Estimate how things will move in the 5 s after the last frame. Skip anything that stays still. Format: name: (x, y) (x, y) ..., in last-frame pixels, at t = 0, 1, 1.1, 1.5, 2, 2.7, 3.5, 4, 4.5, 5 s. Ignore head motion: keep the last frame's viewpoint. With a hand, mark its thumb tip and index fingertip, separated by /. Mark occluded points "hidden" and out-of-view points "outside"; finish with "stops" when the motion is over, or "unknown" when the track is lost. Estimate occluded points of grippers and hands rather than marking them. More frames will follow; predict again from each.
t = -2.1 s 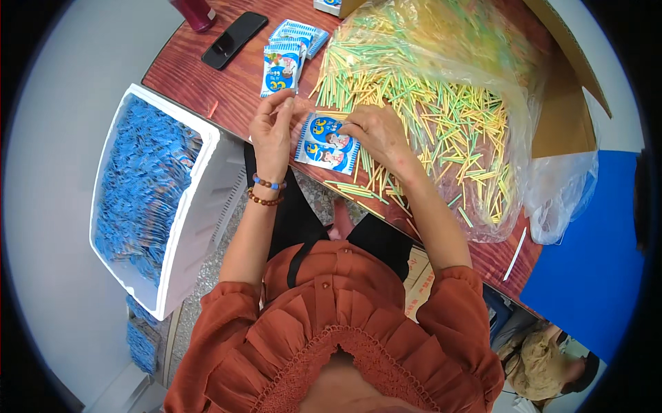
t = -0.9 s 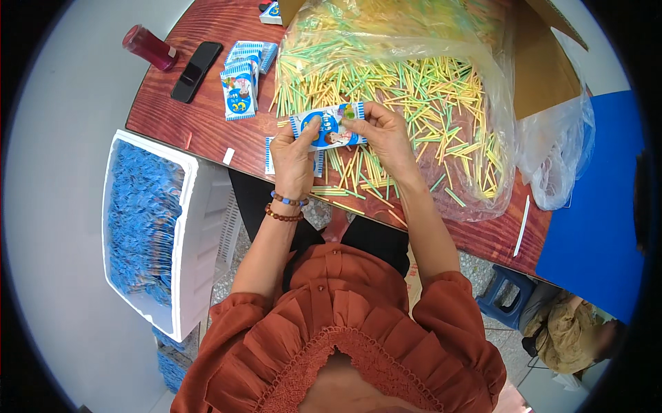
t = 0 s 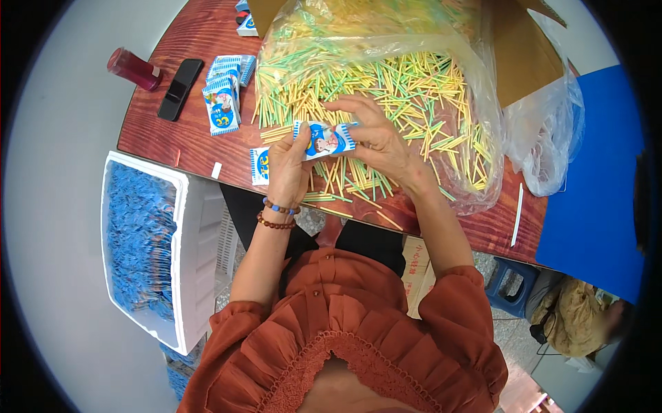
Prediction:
bunch of yellow and green candy sticks: hidden hidden hidden hidden hidden hidden (435, 87) (449, 76) (444, 78) (422, 89)
left hand: (302, 125)/(319, 129) (293, 132)/(309, 137) (294, 134)/(310, 139) (289, 135)/(305, 139) (292, 135)/(308, 138) (288, 136)/(304, 137) (292, 136)/(302, 134) (294, 136)/(304, 134) (294, 137)/(304, 134) (298, 129)/(316, 131)
right hand: (339, 152)/(332, 139) (446, 93)/(445, 81) (449, 95)/(448, 81) (451, 81)/(451, 73) (451, 88)/(453, 74) (454, 84)/(457, 75) (426, 82)/(421, 77) (448, 69)/(437, 67) (440, 73)/(434, 73) (423, 73)/(406, 73)

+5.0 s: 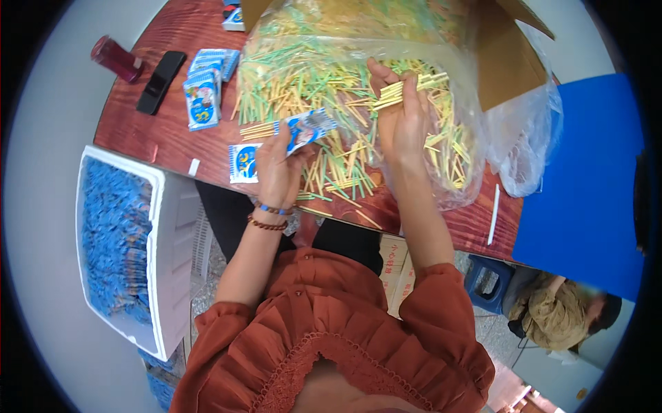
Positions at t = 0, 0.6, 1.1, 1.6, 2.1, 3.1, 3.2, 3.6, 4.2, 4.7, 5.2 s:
blue and white candy packet: (306, 129) (297, 128) (300, 114) (265, 110) (201, 106) stops
blue and white candy packet: (246, 163) (246, 163) (246, 163) (246, 163) (246, 163) (246, 158) (244, 154) (259, 144) (274, 151) (282, 154) (295, 148)
bunch of yellow and green candy sticks: (408, 91) (344, 112) hidden hidden hidden hidden hidden hidden hidden hidden hidden
left hand: (281, 126)/(298, 129) (276, 124)/(295, 122) (276, 114)/(292, 104) (259, 115)/(263, 105) (198, 127)/(184, 119) (203, 140)/(192, 130) (215, 142)/(208, 132) (259, 132)/(258, 127) (253, 134)/(263, 137) (260, 135)/(277, 138) (259, 138)/(274, 140)
right hand: (410, 76)/(392, 75) (339, 108)/(321, 102) (345, 81)/(317, 73) (292, 101)/(296, 107) (208, 86)/(221, 86) (276, 148)/(284, 140) (276, 141)/(284, 136) (285, 137)/(284, 133) (312, 126)/(305, 127) (301, 165)/(291, 150) (400, 108)/(404, 88)

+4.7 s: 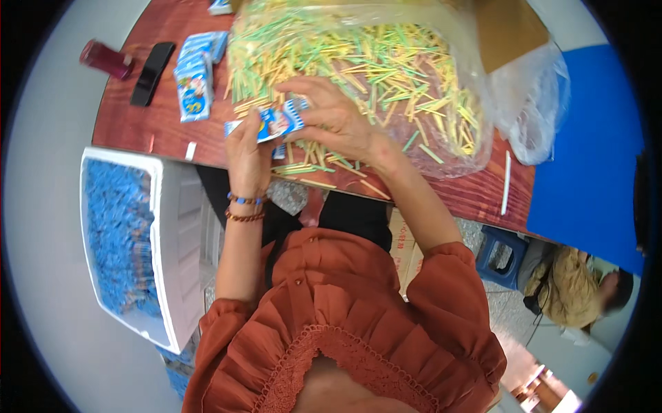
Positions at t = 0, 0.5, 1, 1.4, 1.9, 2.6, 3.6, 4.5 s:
blue and white candy packet: (273, 122) (289, 116) (281, 120) (280, 119) (285, 101) (304, 85) (311, 62) (282, 78)
bunch of yellow and green candy sticks: hidden hidden hidden (421, 48) (415, 50) (365, 79) (347, 76) (324, 53)
left hand: (253, 109)/(272, 111) (253, 113)/(269, 113) (251, 115)/(266, 114) (251, 115)/(265, 113) (255, 101)/(271, 101) (274, 84)/(291, 81) (278, 62)/(296, 52) (258, 78)/(277, 68)
right hand: (298, 135)/(286, 120) (400, 73)/(403, 53) (397, 72)/(404, 62) (413, 49)/(407, 50) (411, 39)/(402, 39) (362, 67)/(354, 65) (352, 59)/(343, 58) (316, 45)/(307, 36)

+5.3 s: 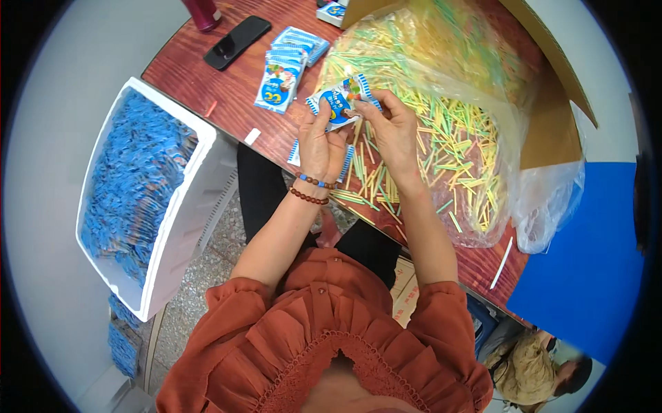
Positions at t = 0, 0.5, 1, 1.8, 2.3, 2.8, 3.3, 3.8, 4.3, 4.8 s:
blue and white candy packet: (342, 101) (280, 85) stops
blue and white candy packet: (321, 158) (321, 158) (324, 140) (363, 141) (371, 140) (381, 151) (377, 146) (371, 144) stops
left hand: (322, 100)/(329, 93) (270, 100)/(263, 90) (266, 103)/(259, 91) (345, 125)/(345, 123) (342, 120)/(350, 129) (353, 127)/(361, 140) (346, 125)/(355, 135) stops
right hand: (356, 101)/(358, 95) (294, 74)/(303, 60) (341, 144)/(349, 140) (370, 142)/(368, 141) (408, 150)/(403, 137) (387, 164)/(386, 153) (464, 117)/(476, 112) (472, 123)/(475, 115) (464, 130)/(469, 118) (488, 126)/(480, 122)

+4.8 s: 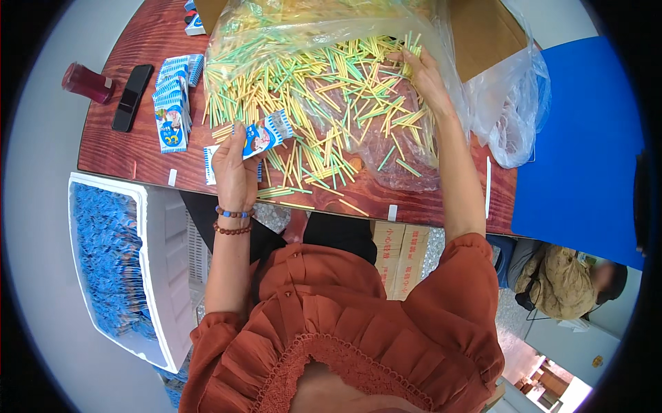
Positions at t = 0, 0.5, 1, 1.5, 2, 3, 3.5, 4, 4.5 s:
blue and white candy packet: (263, 134) (293, 120) (286, 123) (290, 120) (288, 120) (273, 117) (223, 112) (173, 130) (169, 135)
bunch of yellow and green candy sticks: (410, 54) (362, 82) (340, 98) (342, 95) (335, 96) hidden hidden hidden hidden
left hand: (238, 127)/(252, 128) (263, 115)/(276, 124) (265, 115)/(279, 117) (263, 114)/(281, 117) (260, 113)/(277, 121) (251, 113)/(267, 106) (214, 122)/(223, 111) (161, 159)/(153, 152) (180, 149)/(163, 141)
right hand: (407, 50)/(399, 50) (364, 69)/(349, 68) (342, 87)/(332, 72) (335, 87)/(333, 74) (337, 84)/(336, 72) (283, 88)/(278, 69) (241, 103)/(237, 95) (179, 113)/(184, 114) (251, 147)/(261, 134)

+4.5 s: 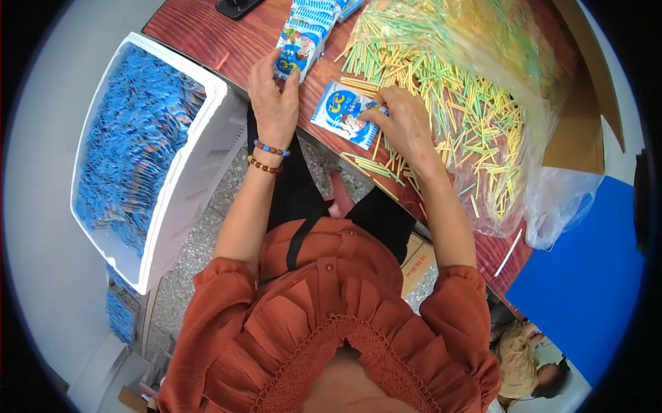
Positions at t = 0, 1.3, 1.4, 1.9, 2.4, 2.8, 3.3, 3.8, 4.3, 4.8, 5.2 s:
blue and white candy packet: (348, 112) (419, 120) (418, 120) (430, 127) (435, 135) (417, 123) (411, 118) (401, 112) (407, 111) (427, 109) (476, 122)
bunch of yellow and green candy sticks: hidden hidden hidden hidden hidden hidden hidden hidden (487, 109) (477, 127) (469, 140)
left hand: (295, 71)/(280, 52) (384, 96)/(387, 93) (382, 96)/(385, 95) (388, 93)/(396, 104) (393, 100)/(400, 116) (376, 94)/(385, 109) (370, 92)/(381, 106) (361, 89)/(373, 101) (366, 87)/(378, 98) (389, 83)/(397, 97) (442, 82)/(449, 94)
right hand: (367, 114)/(381, 108) (412, 114)/(409, 116) (414, 114)/(410, 116) (419, 142)/(420, 125) (438, 144)/(435, 134) (492, 135)/(492, 124) (481, 105)/(483, 106) (462, 93)/(474, 101) (484, 112)/(479, 108) (477, 120)/(472, 119) (467, 137)/(462, 143)

